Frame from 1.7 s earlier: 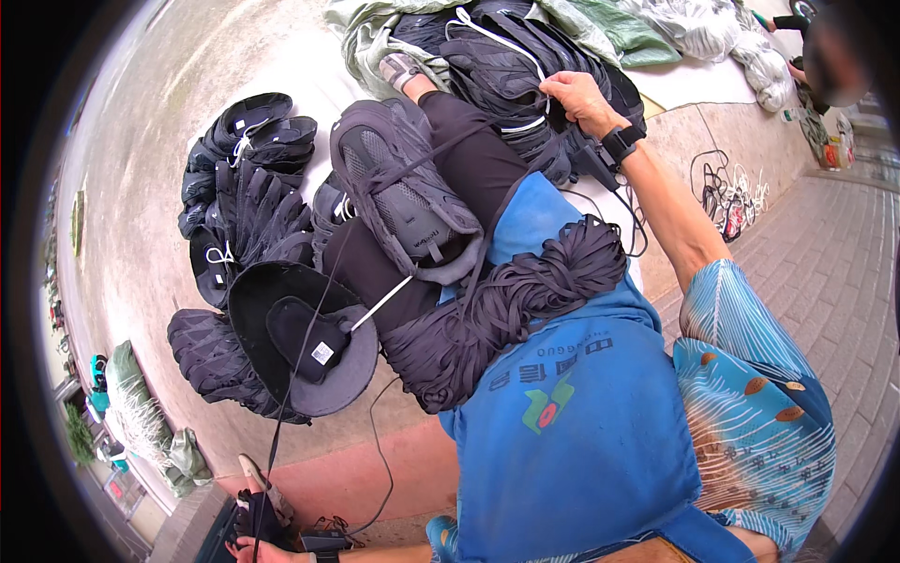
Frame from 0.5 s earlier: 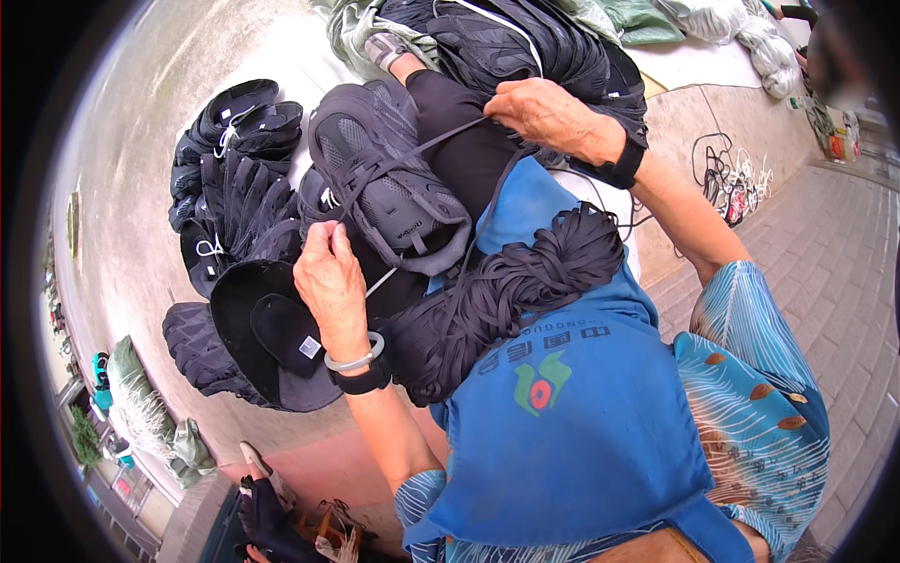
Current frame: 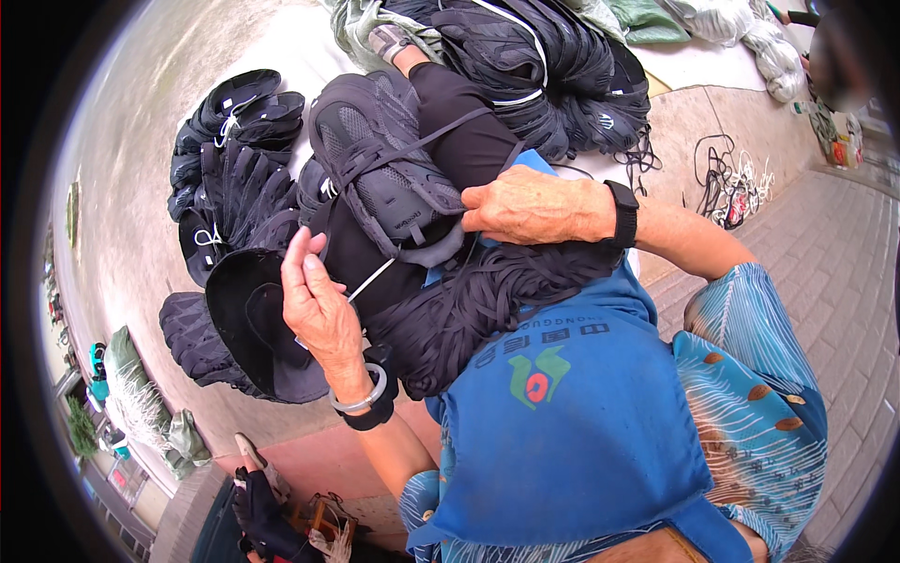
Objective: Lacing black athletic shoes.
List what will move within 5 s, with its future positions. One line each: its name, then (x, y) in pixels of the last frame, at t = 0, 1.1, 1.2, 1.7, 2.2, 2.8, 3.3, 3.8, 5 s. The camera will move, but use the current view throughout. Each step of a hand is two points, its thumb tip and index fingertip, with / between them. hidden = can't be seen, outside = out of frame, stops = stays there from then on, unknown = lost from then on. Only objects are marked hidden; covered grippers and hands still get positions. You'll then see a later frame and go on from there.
black mesh shoe upper: (384, 169) (384, 169) (384, 169) (384, 169) (383, 173) (384, 173) (384, 166) (375, 168) (358, 147)
black shoelace: (380, 160) (375, 161) (373, 162) (369, 164) (371, 165) (368, 164) (368, 157) (363, 159) (342, 170)
left hand: (308, 251)/(305, 228) (336, 232)/(346, 229) (336, 232)/(346, 229) (332, 208)/(334, 206) (330, 196)/(334, 199) (336, 192)/(336, 195) (363, 200)/(330, 187) (356, 206)/(336, 187) (365, 205)/(340, 196)
right hand: (492, 235)/(486, 224) (490, 202)/(482, 191) (493, 199)/(484, 189) (458, 182)/(456, 172) (400, 148)/(401, 142) (396, 146)/(398, 143) (399, 173)/(406, 139) (417, 170)/(408, 153) (353, 208)/(353, 197)

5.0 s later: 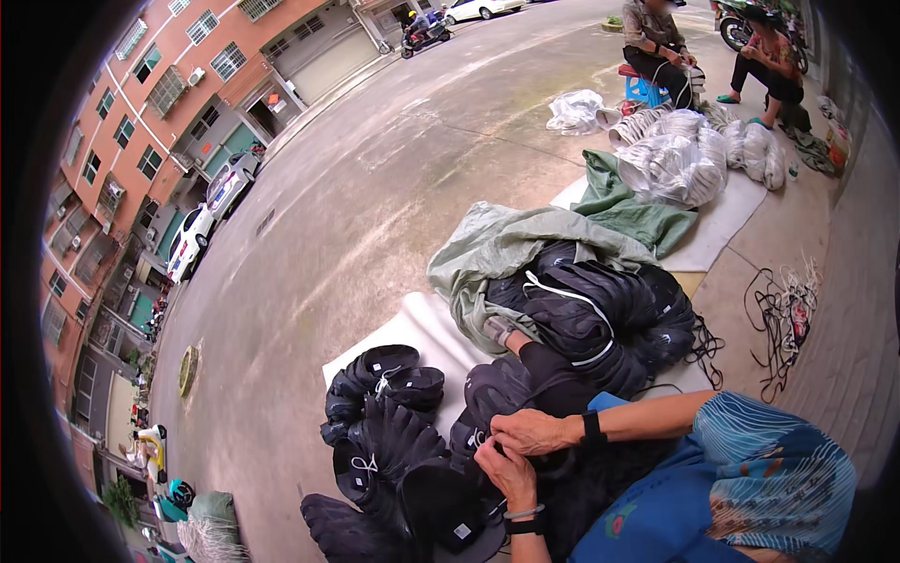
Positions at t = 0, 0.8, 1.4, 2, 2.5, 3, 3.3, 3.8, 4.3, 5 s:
black shoelace: (492, 422) (506, 422) (528, 452) (567, 450) (548, 453) (525, 439) (521, 440) stops
left hand: (509, 443)/(491, 439) (513, 436)/(500, 434) (519, 426)/(542, 421) (695, 470)/(703, 467) (519, 447)/(548, 437) (525, 443)/(543, 443) (527, 446)/(545, 447) (538, 458)/(557, 469) (557, 447)/(572, 455) (540, 459)/(550, 466)
right hand: (502, 444)/(501, 439) (511, 431)/(513, 426) (576, 544)/(587, 540) (528, 434)/(526, 455) (597, 506)/(599, 514) (541, 418)/(541, 415) (521, 418)/(521, 410) (531, 408)/(538, 405) (535, 441)/(548, 434) (552, 441)/(555, 422)

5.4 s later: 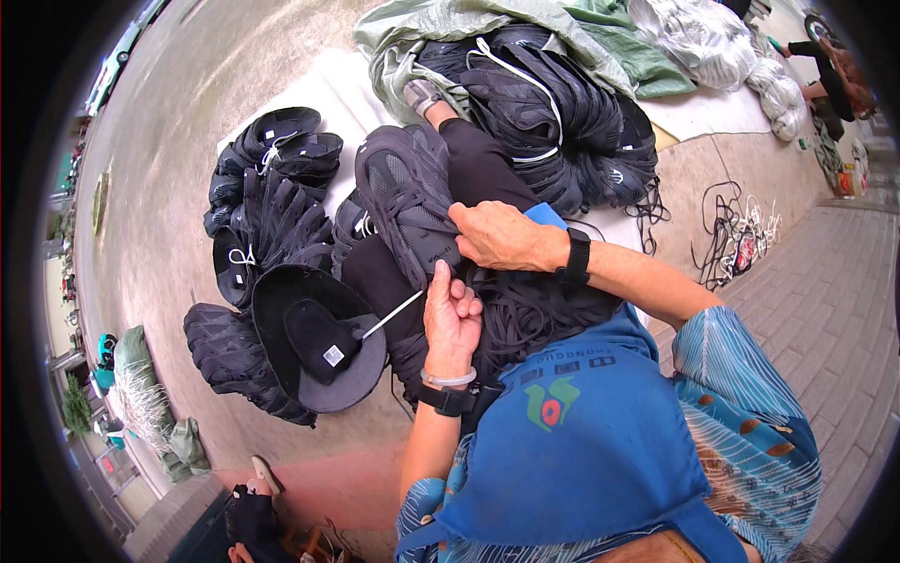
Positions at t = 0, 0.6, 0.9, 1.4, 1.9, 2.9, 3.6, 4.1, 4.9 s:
black shoelace: (413, 211) (409, 211) (411, 211) (417, 219) (419, 229) (418, 207) stops
left hand: (434, 265)/(444, 280) (427, 271)/(458, 274) (388, 274)/(400, 266) (380, 263)/(397, 254) (431, 267)/(447, 281) (189, 519)/(193, 516) (353, 294)/(351, 269) (374, 271)/(387, 274) (387, 266)/(392, 259)
right hand: (462, 240)/(470, 225) (460, 238)/(468, 229) (452, 256)/(462, 251) (456, 345)/(445, 332) (431, 264)/(432, 278) (532, 153)/(543, 162) (497, 239)/(482, 229) (527, 218)/(531, 214) (498, 232)/(497, 226)

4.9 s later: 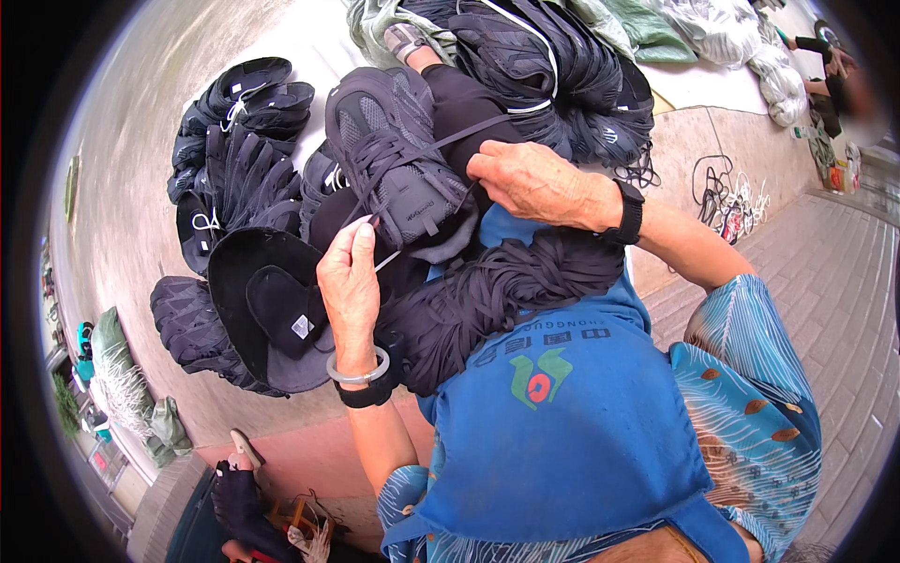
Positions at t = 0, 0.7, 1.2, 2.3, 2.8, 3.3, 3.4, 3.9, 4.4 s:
black mesh shoe upper: (399, 163) (399, 163) (397, 162) (397, 160) (394, 160) (394, 163) (395, 162) (382, 153) (392, 158)
black shoelace: (394, 158) (390, 156) (383, 154) (383, 151) (383, 152) (380, 149) (380, 148) (381, 158) (408, 173)
left hand: (361, 226)/(367, 217) (349, 199)/(347, 199) (349, 189)/(349, 192) (378, 193)/(349, 181) (363, 201)/(352, 175) (370, 192)/(369, 169) (371, 189)/(370, 171) (382, 190)/(378, 186) (429, 233)/(431, 227)
right hand: (489, 188)/(489, 181) (461, 171)/(467, 161) (420, 143)/(430, 138) (418, 158)/(428, 132) (434, 179)/(442, 166) (433, 175)/(421, 159) (430, 175)/(419, 163) (416, 211)/(411, 201) (525, 188)/(521, 215)

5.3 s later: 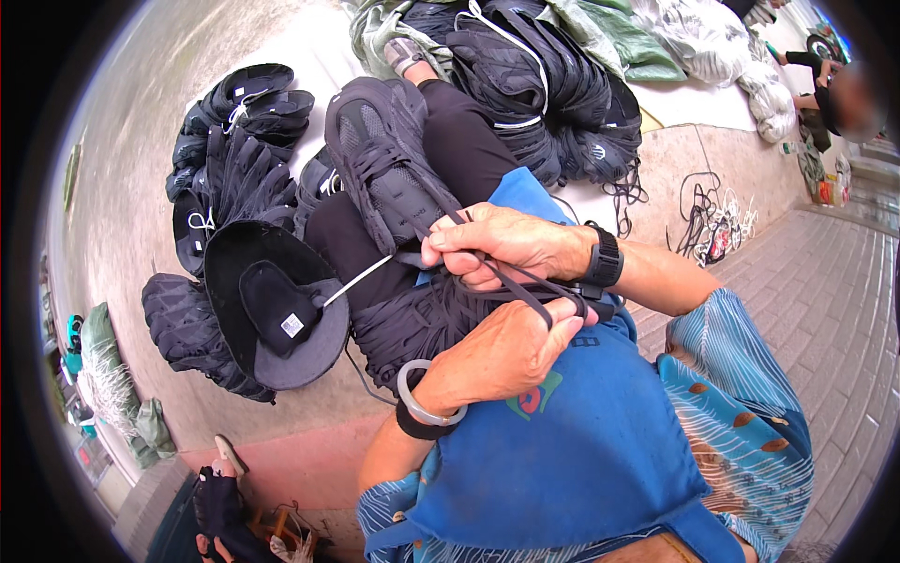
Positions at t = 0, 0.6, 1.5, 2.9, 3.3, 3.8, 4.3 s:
black shoelace: (457, 232) (400, 194) (388, 186) (377, 164) (383, 174) stops
left hand: (572, 326)/(579, 324) (397, 202)/(419, 208) (408, 239)/(429, 267) (401, 235)/(431, 220) (402, 235)/(428, 211) (399, 234)/(422, 208) (353, 261)/(378, 272)
right hand: (436, 235)/(436, 261) (445, 250)/(454, 243) (421, 158)/(430, 156) (428, 218)/(397, 185) (431, 208)/(423, 205) (440, 196)/(421, 168) (420, 254)/(430, 249)

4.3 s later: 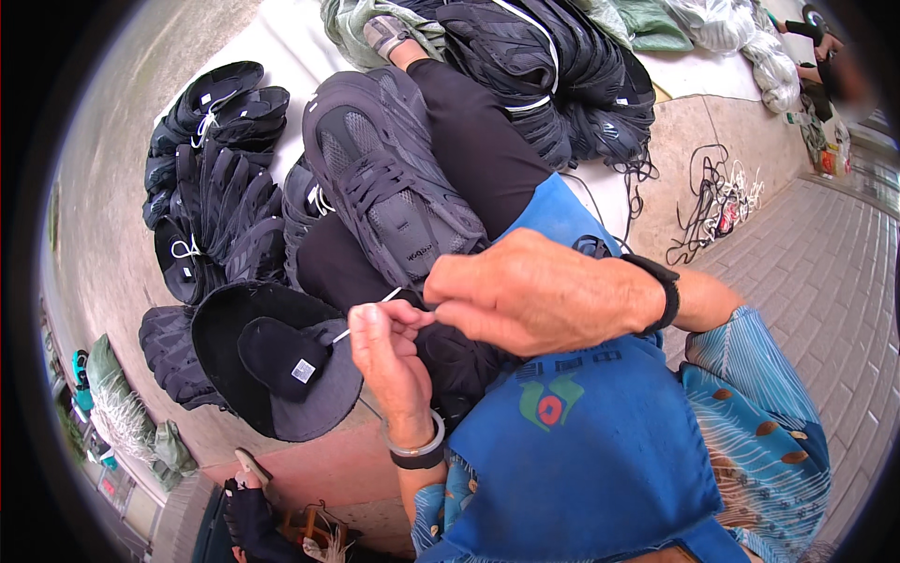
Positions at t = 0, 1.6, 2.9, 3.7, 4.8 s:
left hand: (364, 309)/(394, 315) (212, 451)/(230, 456) (360, 273)/(354, 269) (294, 294)/(294, 267) (362, 272)/(366, 264)
right hand: (452, 317)/(462, 304) (513, 149)/(507, 175) (467, 191)/(469, 182) (528, 230)/(520, 209) (518, 247)/(520, 234)

